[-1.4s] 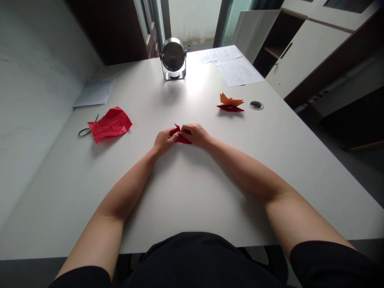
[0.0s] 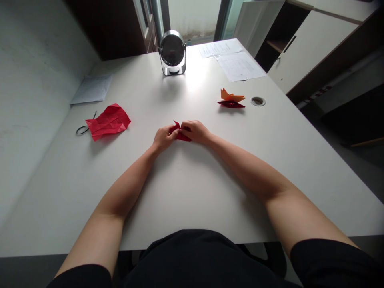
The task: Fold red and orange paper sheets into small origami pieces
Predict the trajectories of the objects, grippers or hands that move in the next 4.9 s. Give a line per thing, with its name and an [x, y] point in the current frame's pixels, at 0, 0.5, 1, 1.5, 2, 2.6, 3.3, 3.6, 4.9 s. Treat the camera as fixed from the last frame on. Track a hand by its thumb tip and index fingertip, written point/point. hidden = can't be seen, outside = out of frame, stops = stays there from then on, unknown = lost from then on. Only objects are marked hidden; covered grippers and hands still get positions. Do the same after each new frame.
folded red origami piece: [180, 134] [180, 133] [180, 133] [176, 130] [175, 125] [175, 125] [174, 125] [175, 126] [172, 121]
left hand: [178, 130]/[178, 134] [178, 130]/[178, 133] [177, 130]/[178, 133] [173, 124]/[174, 132] [174, 126]/[176, 130] [171, 122]/[172, 134] [169, 121]/[170, 135] [169, 122]/[170, 135] [172, 124]/[173, 135]

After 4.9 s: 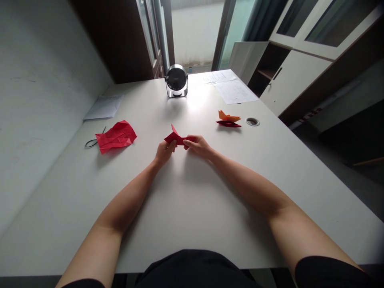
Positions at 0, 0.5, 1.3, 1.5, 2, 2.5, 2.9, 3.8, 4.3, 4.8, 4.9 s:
folded red origami piece: [175, 138] [180, 140] [180, 140] [180, 141] [181, 140] [181, 141] [184, 140] [185, 139] [182, 140] stops
left hand: [175, 141]/[175, 150] [175, 140]/[177, 143] [173, 141]/[175, 138] [173, 141]/[175, 140] [174, 141]/[176, 141] [175, 142]/[176, 142] [177, 144]/[180, 143] [179, 146]/[181, 142] [179, 146]/[179, 141] stops
right hand: [184, 141]/[185, 145] [187, 136]/[187, 142] [188, 135]/[188, 139] [186, 138]/[186, 139] [184, 140]/[184, 134] [185, 140]/[185, 139] [188, 136]/[186, 136] [188, 137]/[190, 137] stops

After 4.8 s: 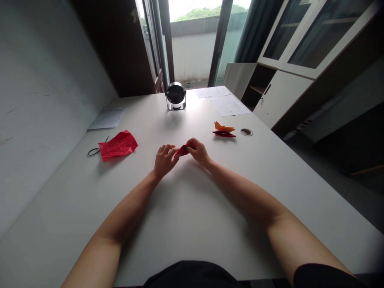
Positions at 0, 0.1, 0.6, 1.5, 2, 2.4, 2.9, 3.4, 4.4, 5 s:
folded red origami piece: [183, 150] [182, 150] [178, 152] [182, 147] [177, 150] [176, 150] [178, 153] [199, 137] [216, 135] [216, 135]
left hand: [178, 154]/[179, 151] [177, 153]/[177, 149] [174, 153]/[177, 152] [177, 152]/[178, 155] [173, 149]/[172, 150] [174, 151]/[175, 150] [177, 154]/[179, 155] [171, 149]/[173, 155] [142, 149]/[142, 141] [125, 154]/[123, 146]
right hand: [187, 148]/[188, 146] [187, 148]/[188, 147] [182, 151]/[183, 149] [183, 149]/[181, 148] [183, 155]/[183, 156] [184, 153]/[184, 156] [183, 153]/[184, 156] [204, 139]/[203, 141] [202, 142]/[198, 142] [194, 147]/[190, 148]

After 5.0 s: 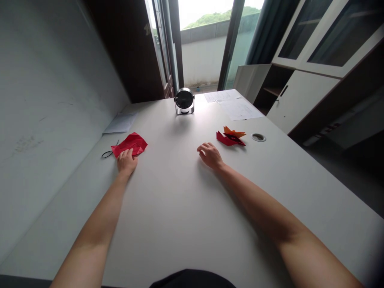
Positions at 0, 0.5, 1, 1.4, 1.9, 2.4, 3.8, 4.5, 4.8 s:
creased red paper sheet: [130, 146] [168, 146] [184, 152] [185, 153] [184, 156] stops
left hand: [135, 157]/[133, 149] [164, 158]/[168, 152] [177, 157]/[178, 152] [178, 161]/[176, 149] [174, 157]/[173, 147] [173, 154]/[171, 145] [179, 160]/[183, 156] [180, 161]/[182, 153] [183, 163]/[181, 152]
right hand: [202, 152]/[197, 153] [197, 156]/[192, 148] [203, 155]/[196, 154] [195, 159]/[193, 149] [198, 155]/[194, 153] [197, 153]/[196, 153] [189, 162]/[185, 156] [190, 161]/[189, 152] [187, 163]/[187, 152]

